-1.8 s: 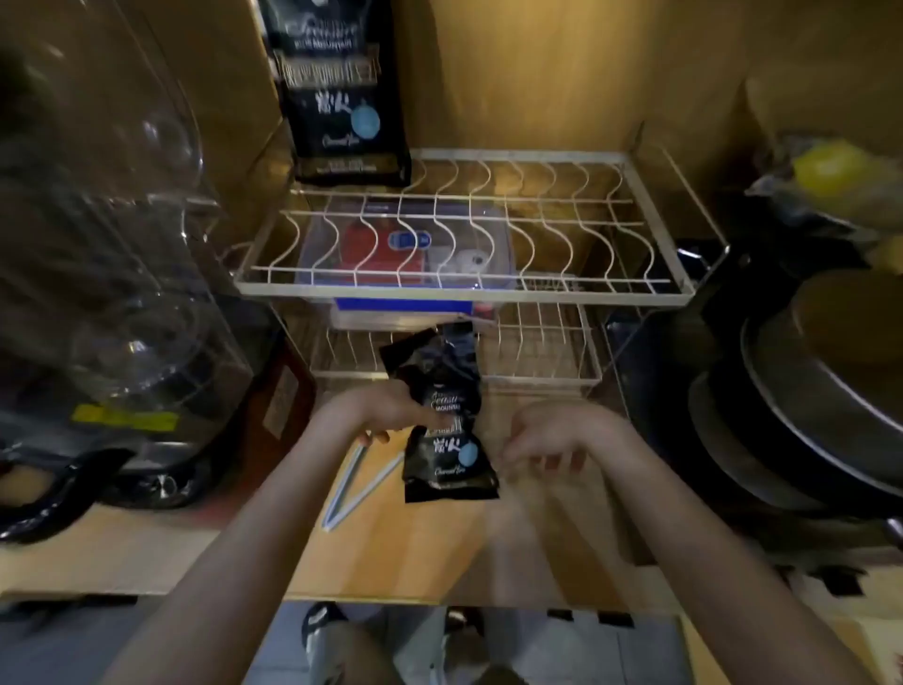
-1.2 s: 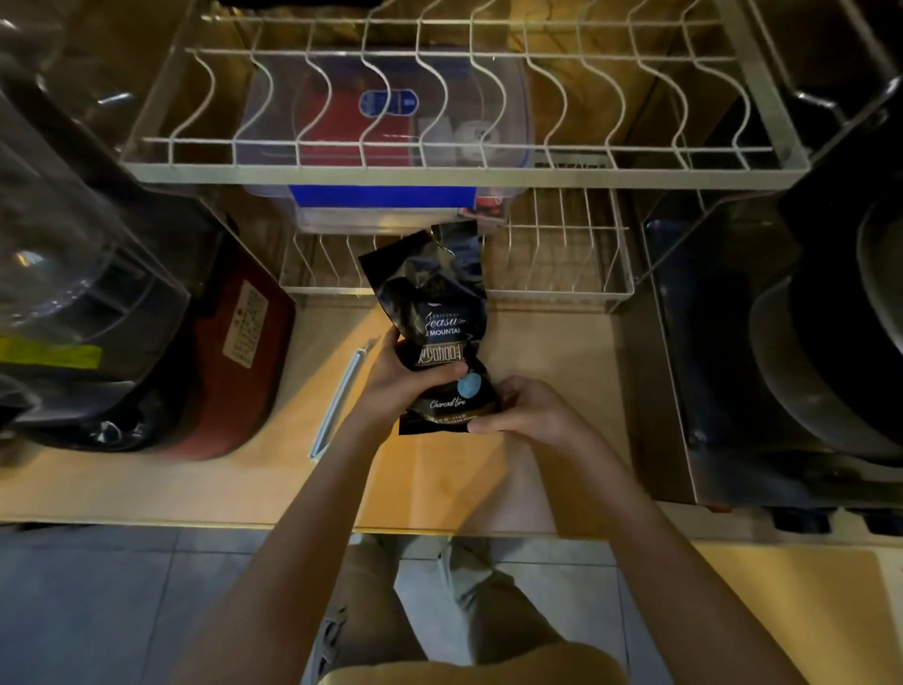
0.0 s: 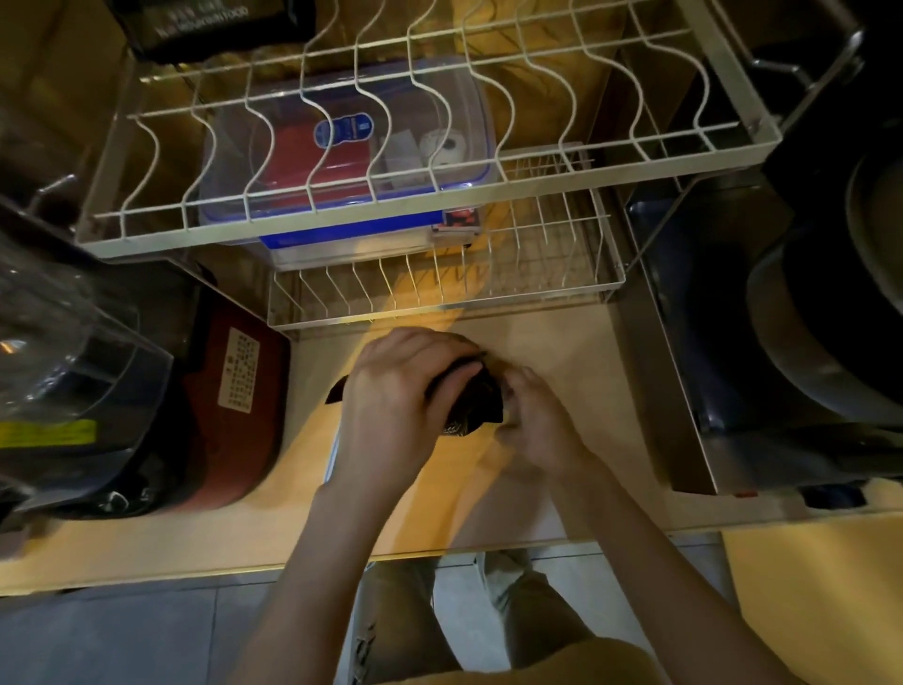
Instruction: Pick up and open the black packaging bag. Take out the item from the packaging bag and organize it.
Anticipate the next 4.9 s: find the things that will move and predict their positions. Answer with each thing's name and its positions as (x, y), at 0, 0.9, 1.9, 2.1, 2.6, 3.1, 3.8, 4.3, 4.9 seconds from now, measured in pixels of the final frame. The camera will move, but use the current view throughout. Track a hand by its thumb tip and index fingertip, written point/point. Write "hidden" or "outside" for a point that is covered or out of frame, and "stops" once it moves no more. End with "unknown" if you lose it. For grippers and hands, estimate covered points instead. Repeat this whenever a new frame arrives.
black coffee bean bag: (468, 395) (432, 407) (452, 411) (447, 405) (441, 394) (460, 383) (459, 353) (465, 360) (477, 351)
left hand: (470, 362)/(474, 350) (421, 364)/(419, 346) (452, 360)/(463, 351) (443, 350)/(458, 341) (447, 328)/(455, 327) (458, 284)/(451, 241) (405, 446)/(400, 435) (402, 459)/(406, 445) (410, 460)/(400, 466)
right hand: (501, 426)/(491, 381) (482, 383)/(476, 375) (503, 431)/(502, 420) (490, 417)/(485, 374) (488, 409)/(483, 412) (489, 397)/(496, 403) (499, 377)/(505, 383) (513, 375)/(511, 374) (396, 380)/(399, 388)

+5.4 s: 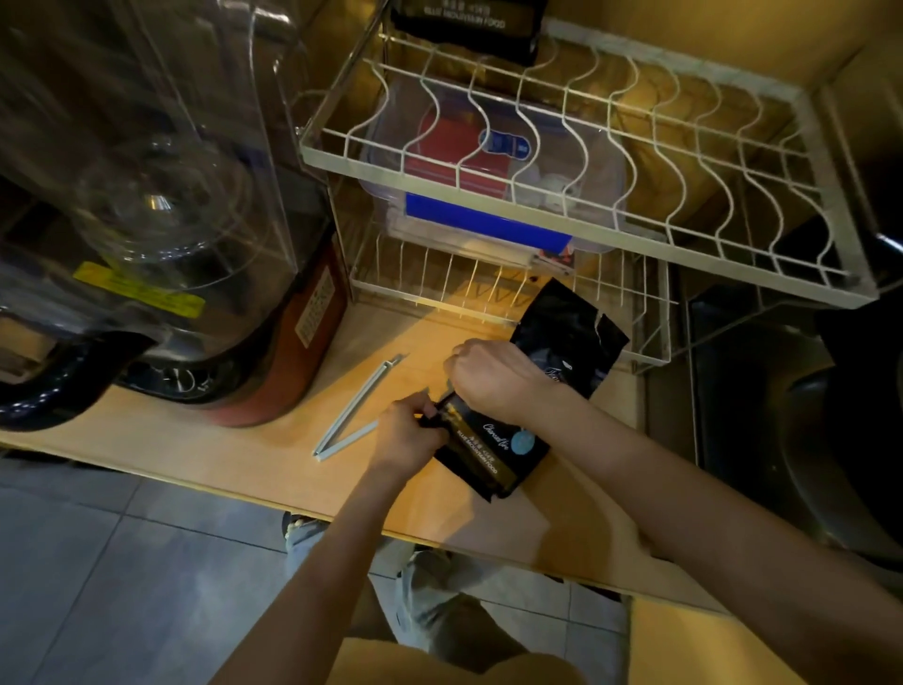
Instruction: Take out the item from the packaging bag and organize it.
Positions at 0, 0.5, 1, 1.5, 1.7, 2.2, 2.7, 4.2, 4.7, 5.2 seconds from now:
black coffee bean bag: (543, 384) (532, 406) (527, 419) (527, 409) (534, 413) (544, 424) (536, 412) (529, 436) (548, 416) (538, 419)
left hand: (436, 436)/(429, 427) (435, 448)/(427, 438) (427, 459)/(421, 444) (469, 446)/(454, 425) (498, 420)/(479, 407) (511, 432)/(505, 426) (517, 435)/(510, 429) (526, 447)/(525, 450) (489, 435)/(489, 432) (485, 456)/(474, 426)
right hand: (466, 372)/(463, 377) (509, 342)/(506, 355) (518, 373)/(525, 367) (511, 368)/(511, 367) (507, 369)/(504, 366) (521, 380)/(516, 366) (530, 357)/(535, 364) (508, 385)/(510, 394) (549, 367)/(550, 360) (524, 366)/(519, 356)

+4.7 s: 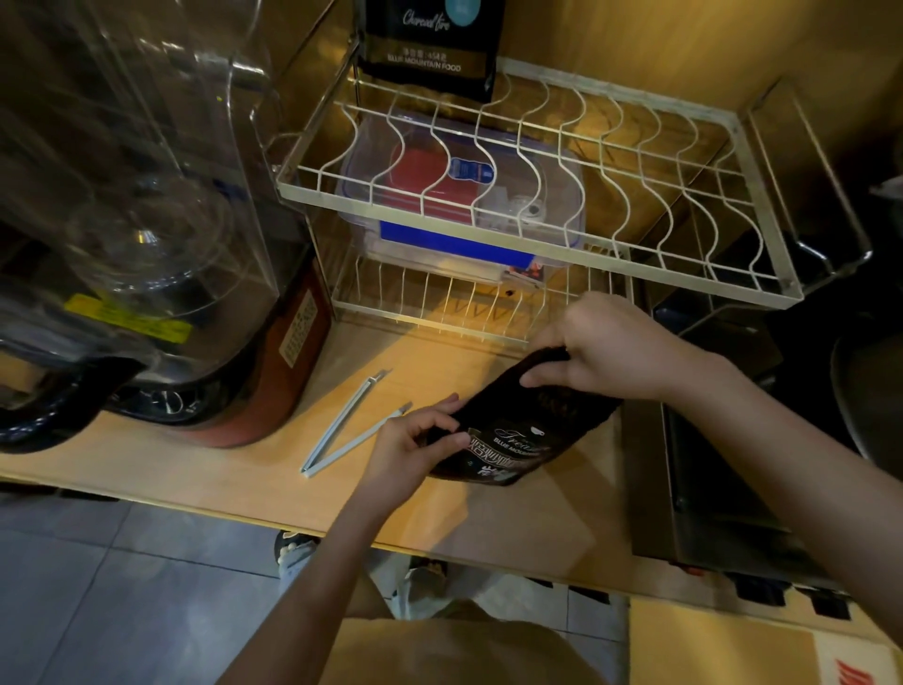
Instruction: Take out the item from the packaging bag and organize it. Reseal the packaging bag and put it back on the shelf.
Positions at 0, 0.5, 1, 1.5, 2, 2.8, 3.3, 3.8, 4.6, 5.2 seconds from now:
black coffee bean bag: (519, 421) (511, 425) (509, 404) (506, 399) (506, 398) (488, 383) (502, 409) (493, 407) (500, 402) (491, 426)
left hand: (467, 443)/(466, 439) (465, 463)/(453, 435) (479, 403)/(479, 405) (476, 389)/(473, 387) (470, 369)/(481, 367) (446, 358)/(467, 348) (480, 380)/(481, 382) (485, 391)/(483, 371) (466, 352)/(476, 355) (474, 386)/(478, 379)
right hand: (515, 374)/(517, 368) (492, 374)/(488, 365) (565, 384)/(555, 307) (515, 416)/(537, 377) (522, 433)/(528, 380) (491, 459)/(515, 370) (524, 407)/(524, 391) (520, 406)/(516, 387) (542, 372)/(543, 357) (532, 401)/(530, 382)

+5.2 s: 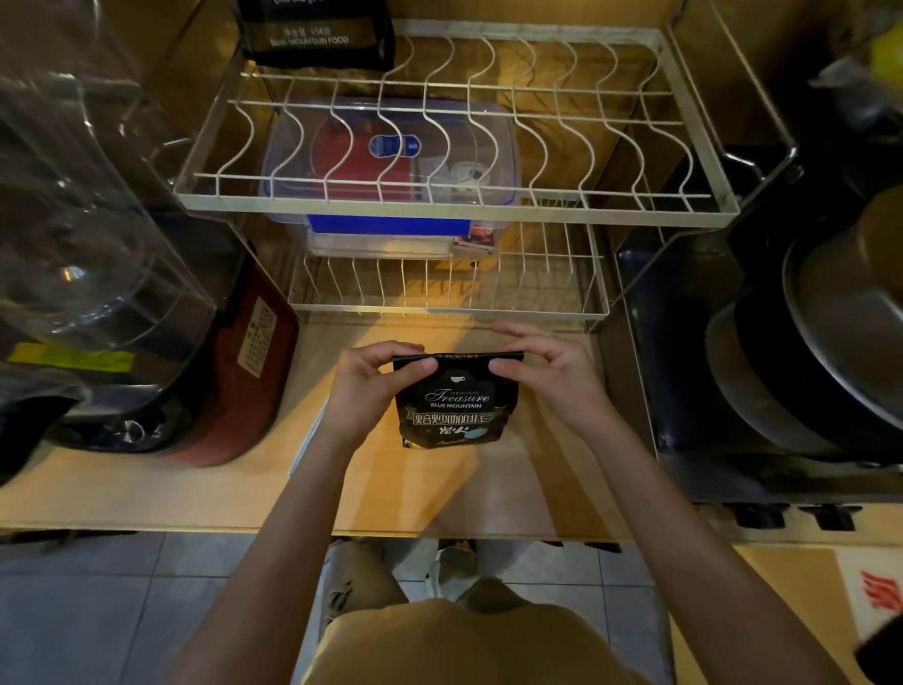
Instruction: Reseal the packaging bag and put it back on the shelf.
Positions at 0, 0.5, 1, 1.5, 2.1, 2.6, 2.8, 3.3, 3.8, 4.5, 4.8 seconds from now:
light blue sealing clip: (306, 441) (324, 428) (336, 420) (385, 356) (455, 368) (461, 367) (465, 365) (469, 361) (516, 356) stops
left hand: (432, 364)/(433, 356) (394, 379)/(393, 357) (324, 467)/(315, 448) (364, 400)/(371, 385) (431, 381)/(427, 326) (427, 376)/(438, 338) (425, 376)/(437, 337) (424, 373)/(439, 340) (499, 362)/(501, 344) (492, 352)/(494, 337) (494, 353)/(503, 330)
right hand: (492, 368)/(487, 349) (490, 354)/(489, 341) (487, 346)/(483, 336) (491, 353)/(485, 342) (489, 360)/(490, 350) (493, 379)/(486, 339) (502, 383)/(502, 311) (504, 372)/(507, 337) (499, 373)/(502, 348) (513, 359)/(513, 342) (489, 424)/(498, 341)

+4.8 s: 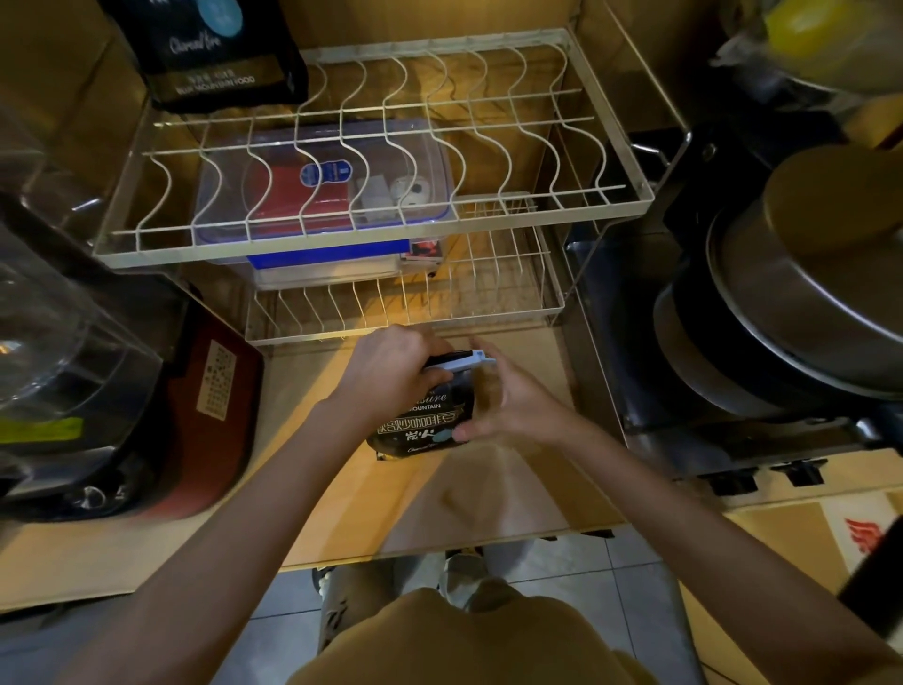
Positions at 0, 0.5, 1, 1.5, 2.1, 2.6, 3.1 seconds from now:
black coffee bean bag: (427, 411) (416, 406) (420, 399) (351, 204) outside outside outside
light blue sealing clip: (460, 362) (417, 368) (425, 355) (352, 52) outside outside outside
left hand: (450, 364)/(457, 339) (394, 479)/(371, 393) (400, 466)/(377, 398) (328, 354)/(289, 247) outside (338, 18)/outside (358, 55)/outside
right hand: (455, 434)/(455, 350) (447, 448)/(450, 386) (443, 454)/(449, 392) (418, 326)/(421, 200) outside (396, 20)/outside (392, 27)/outside

